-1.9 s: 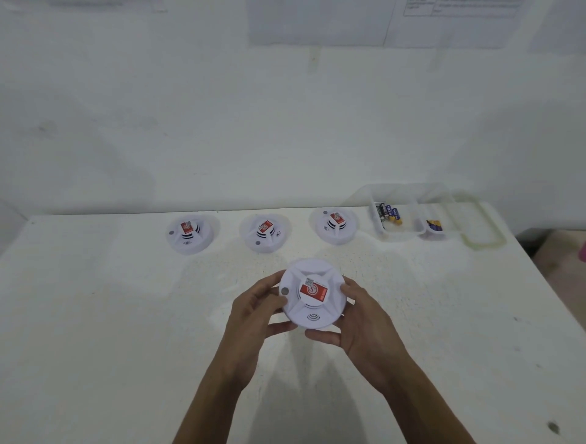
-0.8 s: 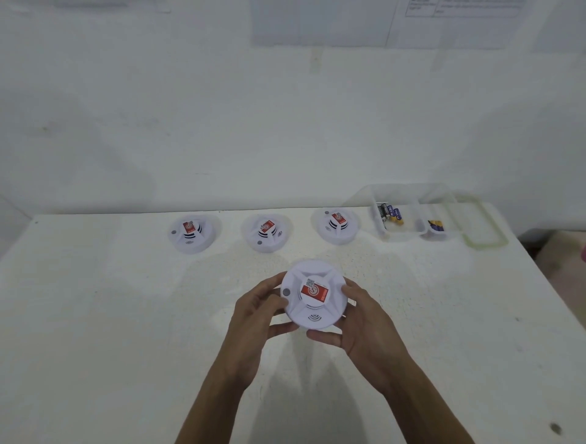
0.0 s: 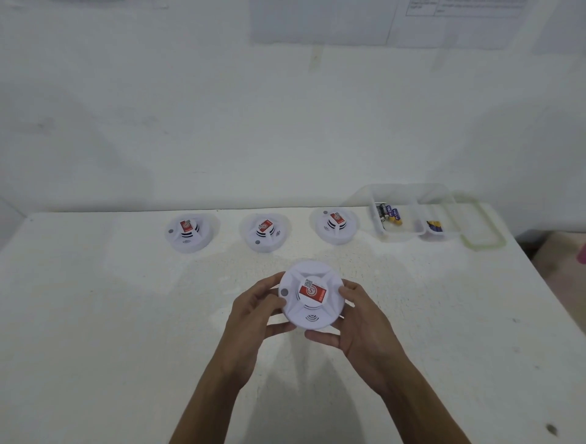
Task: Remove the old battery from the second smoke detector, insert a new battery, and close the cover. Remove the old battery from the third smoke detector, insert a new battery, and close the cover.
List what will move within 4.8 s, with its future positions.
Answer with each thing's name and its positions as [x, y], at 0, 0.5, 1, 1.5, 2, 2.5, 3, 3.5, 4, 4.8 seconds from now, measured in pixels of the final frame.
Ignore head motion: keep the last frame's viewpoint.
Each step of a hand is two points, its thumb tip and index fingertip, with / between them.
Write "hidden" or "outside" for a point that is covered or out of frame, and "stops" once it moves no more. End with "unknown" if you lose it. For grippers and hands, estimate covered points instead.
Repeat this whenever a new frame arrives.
white round smoke detector: [312, 294] [309, 294] [285, 291] [224, 288] [220, 292] [214, 292] stops
white round smoke detector: [335, 224] [335, 224] [335, 224] [335, 224] [335, 224] [335, 224] [335, 224] [342, 232] [361, 238] [389, 282]
left hand: [282, 292]/[294, 276] [280, 291]/[289, 276] [255, 291]/[260, 274] [196, 289]/[199, 277] [194, 296]/[198, 283] [245, 250]/[251, 240] [314, 224]/[311, 215] [330, 218]/[329, 229] [374, 230]/[343, 218] [376, 263]/[393, 255]
right hand: [338, 289]/[323, 281] [334, 289]/[321, 282] [307, 289]/[305, 281] [246, 294]/[234, 288] [241, 294]/[228, 287] [307, 239]/[303, 235] [347, 233]/[350, 232] [355, 235]/[358, 227] [383, 243]/[386, 223] [399, 290]/[425, 259]

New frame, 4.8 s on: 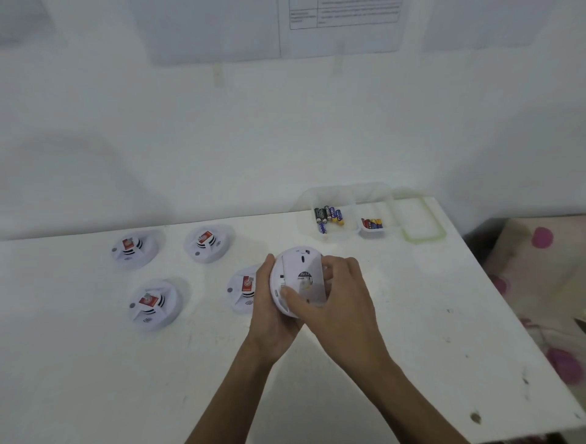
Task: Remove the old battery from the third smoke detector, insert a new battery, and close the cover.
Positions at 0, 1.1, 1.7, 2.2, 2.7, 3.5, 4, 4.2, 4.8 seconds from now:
white round smoke detector: [299, 281] [293, 273] [285, 274] [286, 275] [286, 274] [286, 269] [289, 267] [288, 267] [288, 277]
white plastic cover plate: [304, 277] [298, 271] [361, 259] [346, 309] [353, 317] stops
left hand: [270, 263]/[302, 254] [266, 268]/[301, 257] [265, 255]/[305, 255] [268, 253]/[314, 253] [272, 253]/[314, 255] [268, 263]/[298, 251] [273, 260]/[303, 248] [272, 265]/[301, 250] [255, 255]/[283, 245]
right hand: [283, 288]/[319, 256] [276, 281]/[307, 239] [350, 256]/[358, 270] [333, 334]/[352, 318] [336, 275]/[342, 274] [296, 264]/[303, 256] [290, 255]/[310, 254] [290, 252]/[312, 254] [301, 243]/[292, 243]

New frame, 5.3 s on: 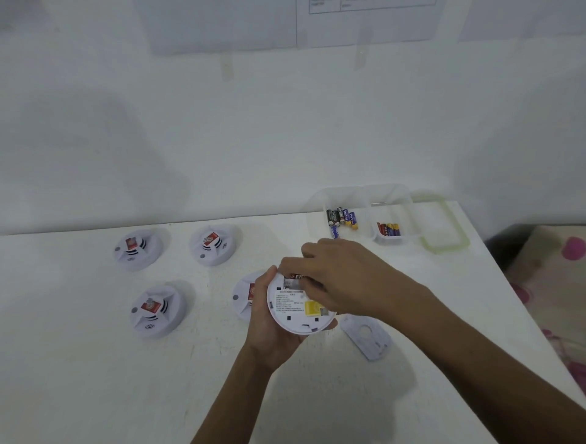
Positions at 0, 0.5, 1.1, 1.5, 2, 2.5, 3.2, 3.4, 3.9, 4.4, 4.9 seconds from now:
white round smoke detector: [301, 299] [308, 302] [300, 293] [297, 294] [296, 293] [290, 294] stops
black Eveready battery: [293, 276] [301, 275] [382, 214] [392, 228] hidden hidden hidden hidden hidden hidden hidden
black Eveready battery: hidden hidden [371, 211] [390, 226] hidden hidden hidden hidden hidden hidden hidden
blue and yellow battery: [334, 233] [334, 233] [334, 233] [334, 233] [334, 233] [334, 233] [334, 233] [334, 233] [334, 229] [344, 211] [342, 208]
left hand: [273, 272]/[299, 259] [292, 281]/[321, 271] [282, 270]/[323, 271] [287, 268]/[326, 274] [281, 267]/[324, 271] [277, 270]/[318, 273] [275, 271]/[317, 273] [275, 271]/[318, 274] [278, 273]/[318, 275] [274, 273]/[317, 274] [281, 272]/[320, 272]
right hand: [299, 273]/[282, 269] [298, 279]/[291, 267] [363, 224]/[364, 216] [394, 221]/[391, 219] [393, 217]/[395, 217] [353, 225]/[350, 202] [355, 202]/[345, 204] [345, 212]/[346, 213] [336, 235]/[339, 228] [336, 219]/[341, 217] [346, 215]/[348, 208]

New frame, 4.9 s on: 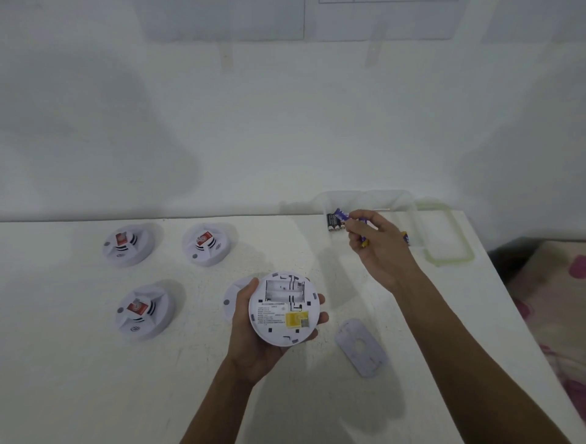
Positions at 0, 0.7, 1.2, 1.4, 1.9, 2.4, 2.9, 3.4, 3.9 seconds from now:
blue and yellow battery: [343, 217] [298, 283] [283, 289] [284, 291] [290, 286] [286, 288] [285, 295] [281, 284] [285, 287]
blue and yellow battery: [363, 238] [321, 284] hidden hidden hidden [309, 280] [291, 286] [283, 292] [286, 296]
left hand: [274, 283]/[316, 284] [256, 308]/[293, 285] [259, 291]/[291, 281] [259, 317]/[292, 294] [260, 326]/[293, 298] [260, 296]/[292, 278] [263, 287]/[297, 275] [257, 298]/[298, 279] [261, 284]/[299, 275]
right hand: [347, 224]/[350, 217] [299, 287]/[292, 273] [286, 300]/[274, 288] [287, 310]/[270, 292] [293, 301]/[277, 290] [310, 282]/[303, 274] [302, 296]/[309, 286] [299, 301]/[305, 286] [326, 289]/[320, 284]

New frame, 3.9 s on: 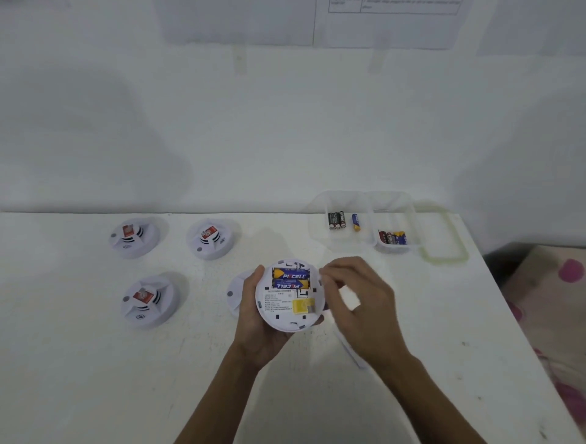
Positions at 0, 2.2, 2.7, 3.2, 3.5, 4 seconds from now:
white plastic cover plate: [353, 351] hidden hidden [297, 303] [294, 301] [294, 299]

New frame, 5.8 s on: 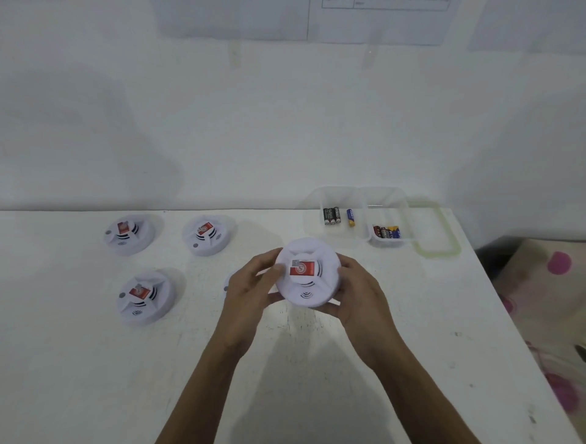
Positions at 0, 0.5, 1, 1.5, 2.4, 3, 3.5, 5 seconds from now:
white round smoke detector: [308, 272] [313, 273] [309, 275] [309, 275] [310, 275] [309, 274] [308, 274] [298, 266]
left hand: [279, 265]/[285, 250] [288, 270]/[293, 254] [285, 271]/[290, 253] [284, 271]/[291, 254] [293, 280]/[292, 256] [288, 281]/[291, 256] [286, 279]/[289, 256] [276, 270]/[278, 249]
right hand: [331, 270]/[322, 263] [339, 269]/[321, 264] [323, 256]/[310, 253] [336, 273]/[320, 266] [339, 272]/[324, 263] [336, 272]/[323, 264] [337, 272]/[322, 265] [327, 265]/[318, 257]

